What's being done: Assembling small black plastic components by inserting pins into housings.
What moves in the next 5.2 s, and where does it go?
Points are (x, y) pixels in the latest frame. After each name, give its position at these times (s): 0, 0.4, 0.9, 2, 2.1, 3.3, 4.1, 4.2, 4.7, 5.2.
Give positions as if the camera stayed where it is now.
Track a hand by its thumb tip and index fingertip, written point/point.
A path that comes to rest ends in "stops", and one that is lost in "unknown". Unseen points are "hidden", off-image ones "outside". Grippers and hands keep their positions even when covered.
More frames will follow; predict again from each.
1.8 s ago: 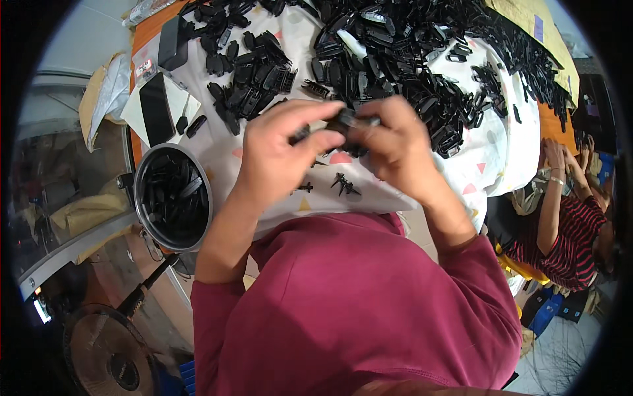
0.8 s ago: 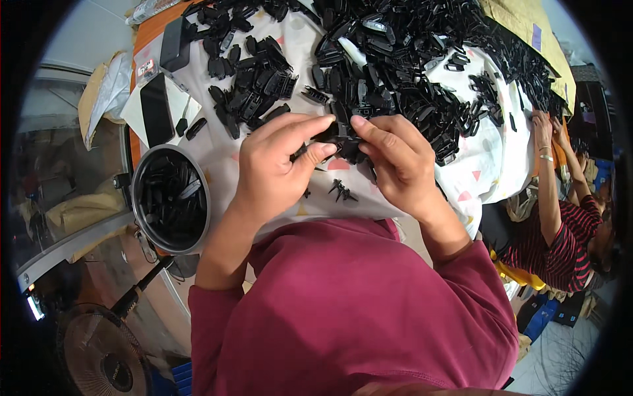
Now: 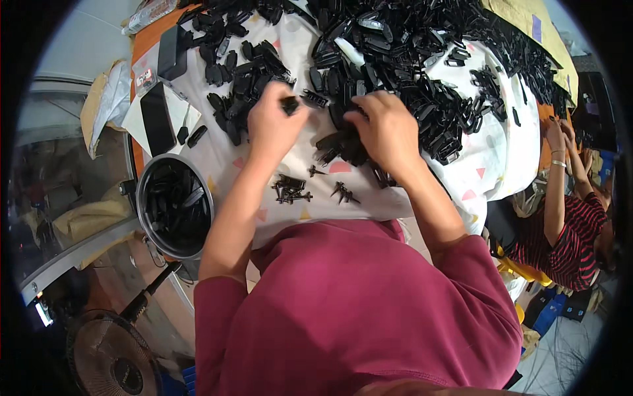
black plastic housing: (289, 104) (315, 104) (336, 117) (337, 136) (337, 134) hidden hidden hidden hidden hidden
black plastic frame piece: hidden hidden (375, 79) (358, 138) (357, 137) hidden hidden hidden hidden hidden
black plastic housing: hidden hidden hidden hidden hidden (269, 158) (329, 158) (335, 157) (329, 165) (338, 166)
black plastic frame piece: hidden hidden hidden hidden hidden hidden (384, 144) (368, 144) (350, 162) hidden
left hand: (295, 103)/(293, 95) (315, 115)/(313, 98) (341, 123)/(337, 105) (341, 147)/(339, 121) (343, 149)/(340, 122) (264, 168)/(258, 153) (334, 172)/(330, 139) (339, 171)/(333, 141) (332, 169)/(324, 152) (333, 169)/(335, 151)
right hand: (353, 119)/(360, 107) (419, 90)/(416, 80) (375, 94)/(376, 80) (366, 133)/(368, 128) (364, 134)/(365, 130) (396, 129)/(394, 122) (375, 154)/(376, 126) (373, 144)/(365, 122) (360, 152)/(363, 155) (342, 176)/(347, 169)

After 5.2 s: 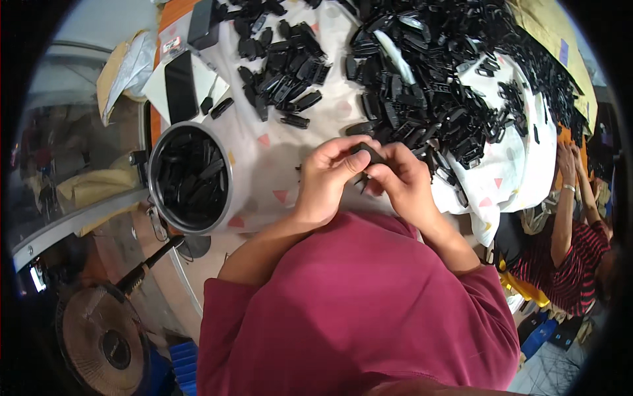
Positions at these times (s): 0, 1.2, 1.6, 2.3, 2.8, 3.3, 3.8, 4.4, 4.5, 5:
black plastic housing: (295, 121) (369, 135) (367, 135) hidden hidden hidden hidden hidden hidden hidden
black plastic frame piece: hidden (398, 135) (384, 141) hidden hidden hidden hidden hidden hidden hidden
black plastic housing: hidden hidden hidden (300, 102) (325, 98) (350, 127) (274, 115) (309, 119) (315, 120) (329, 121)
black plastic frame piece: hidden hidden hidden hidden hidden hidden (317, 103) (326, 123) (336, 117) (341, 123)
left hand: (364, 156)/(367, 139) (376, 156)/(367, 124) (368, 154)/(361, 125) (317, 100)/(315, 97) (318, 104)/(321, 91) (351, 142)/(349, 118) (272, 117)/(270, 104) (312, 131)/(305, 107) (318, 131)/(311, 108) (333, 132)/(331, 109)
right hand: (371, 165)/(376, 159) (402, 146)/(400, 115) (393, 158)/(388, 127) (406, 161)/(409, 146) (391, 170)/(391, 159) (393, 153)/(384, 149) (342, 116)/(341, 100) (334, 117)/(327, 113) (347, 113)/(345, 111) (347, 126)/(348, 119)

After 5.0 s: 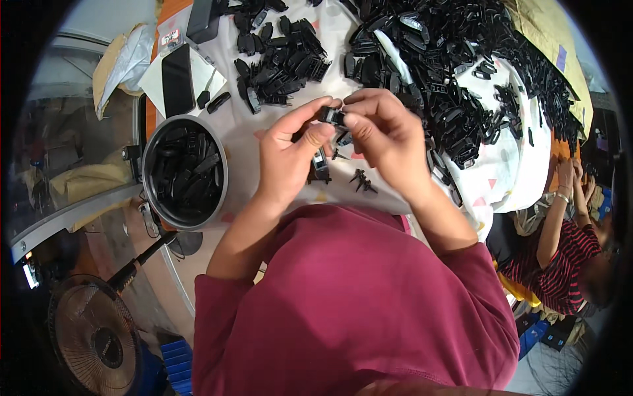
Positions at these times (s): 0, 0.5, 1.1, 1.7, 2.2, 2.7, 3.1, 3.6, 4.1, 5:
black plastic frame piece: hidden hidden (402, 159) (375, 150) hidden hidden hidden hidden hidden hidden
black plastic housing: hidden hidden (281, 101) (281, 101) (281, 101) (281, 101) (314, 109) (358, 134) (360, 132) hidden
black plastic frame piece: hidden hidden hidden hidden hidden hidden (399, 167) (380, 136) (376, 137) hidden
left hand: (334, 127)/(332, 104) (196, 155)/(188, 145) (270, 105)/(258, 103) (346, 156)/(347, 133) (355, 147)/(357, 128) (279, 110)/(279, 98) (310, 116)/(304, 108) (360, 152)/(360, 122) (365, 145)/(366, 121) (282, 94)/(280, 98)
right hand: (348, 121)/(349, 115) (326, 176)/(324, 153) (409, 169)/(410, 156) (375, 148)/(367, 145) (367, 147)/(370, 131) (389, 187)/(394, 175) (395, 177)/(397, 159) (384, 150)/(388, 125) (380, 154)/(373, 135) (423, 149)/(425, 135)

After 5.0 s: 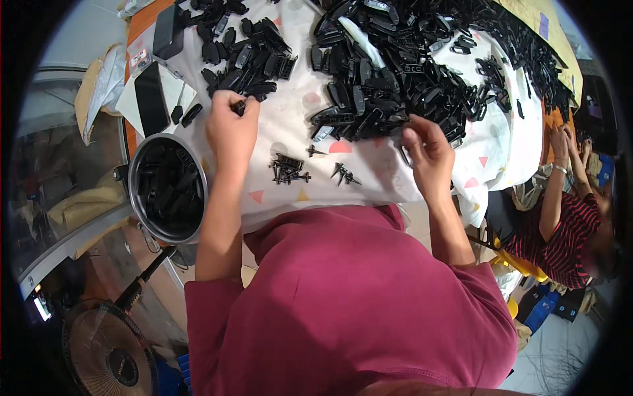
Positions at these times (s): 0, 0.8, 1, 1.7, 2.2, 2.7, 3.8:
black plastic housing: (239, 107) (316, 106) (319, 110) (322, 132) (321, 138) hidden hidden
black plastic frame piece: hidden (336, 98) (345, 100) (345, 131) hidden hidden hidden
black plastic housing: hidden hidden hidden (255, 91) (255, 91) (255, 91) (301, 125)
left hand: (249, 100)/(248, 103) (304, 102)/(313, 93) (311, 129)/(318, 101) (322, 145)/(320, 119) (312, 146)/(312, 123) (185, 155)/(167, 141) (304, 131)/(301, 107)
right hand: (402, 134)/(403, 120) (360, 105)/(350, 88) (363, 112)/(357, 92) (349, 127)/(345, 127) (328, 153)/(328, 133) (347, 147)/(345, 124) (384, 112)/(388, 106)

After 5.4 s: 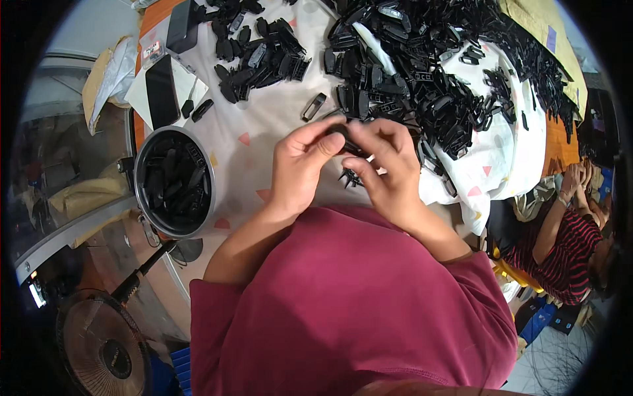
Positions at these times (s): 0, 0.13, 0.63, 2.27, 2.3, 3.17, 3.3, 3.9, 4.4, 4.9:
black plastic housing: (346, 139) (349, 153) hidden hidden hidden hidden hidden hidden hidden hidden
black plastic housing: hidden hidden (309, 108) (334, 114) (336, 115) hidden hidden hidden hidden hidden
black plastic housing: hidden hidden hidden hidden hidden hidden (317, 101) (342, 127) (343, 129) (236, 163)
black plastic frame piece: hidden hidden hidden hidden hidden hidden hidden (368, 122) (357, 132) hidden
left hand: (342, 141)/(343, 119) (336, 150)/(340, 133) (307, 117)/(302, 104) (343, 123)/(338, 99) (344, 122)/(340, 98) (336, 119)/(332, 109) (324, 110)/(316, 104) (341, 137)/(335, 112) (341, 136)/(342, 115) (226, 169)/(221, 155)
right hand: (356, 157)/(356, 132) (350, 165)/(352, 149) (337, 114)/(327, 98) (359, 136)/(358, 108) (357, 137)/(362, 107) (394, 93)/(393, 84) (393, 124)/(393, 111) (366, 136)/(364, 108) (368, 143)/(361, 115) (322, 176)/(322, 131)

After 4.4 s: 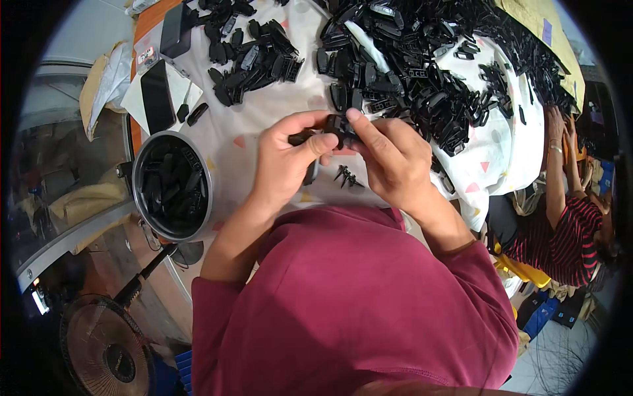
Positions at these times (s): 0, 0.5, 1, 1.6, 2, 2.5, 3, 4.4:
black plastic housing: (336, 129) (232, 166) hidden hidden hidden hidden hidden hidden
black plastic housing: hidden hidden hidden hidden (331, 117) (344, 128) (359, 134) (354, 158)
black plastic frame piece: hidden hidden hidden (399, 124) (360, 133) (365, 134) (393, 133) hidden
left hand: (335, 137)/(335, 116) (222, 172)/(216, 158) (199, 114)/(190, 105) (321, 128)/(311, 126) (329, 133)/(321, 131) (342, 142)/(340, 115) (353, 144)/(353, 115) (339, 156)/(347, 144)
right hand: (363, 142)/(354, 114) (317, 176)/(316, 131) (377, 140)/(375, 122) (393, 148)/(389, 133) (377, 136)/(386, 127) (373, 140)/(368, 119) (399, 148)/(399, 120) (357, 167)/(355, 152)

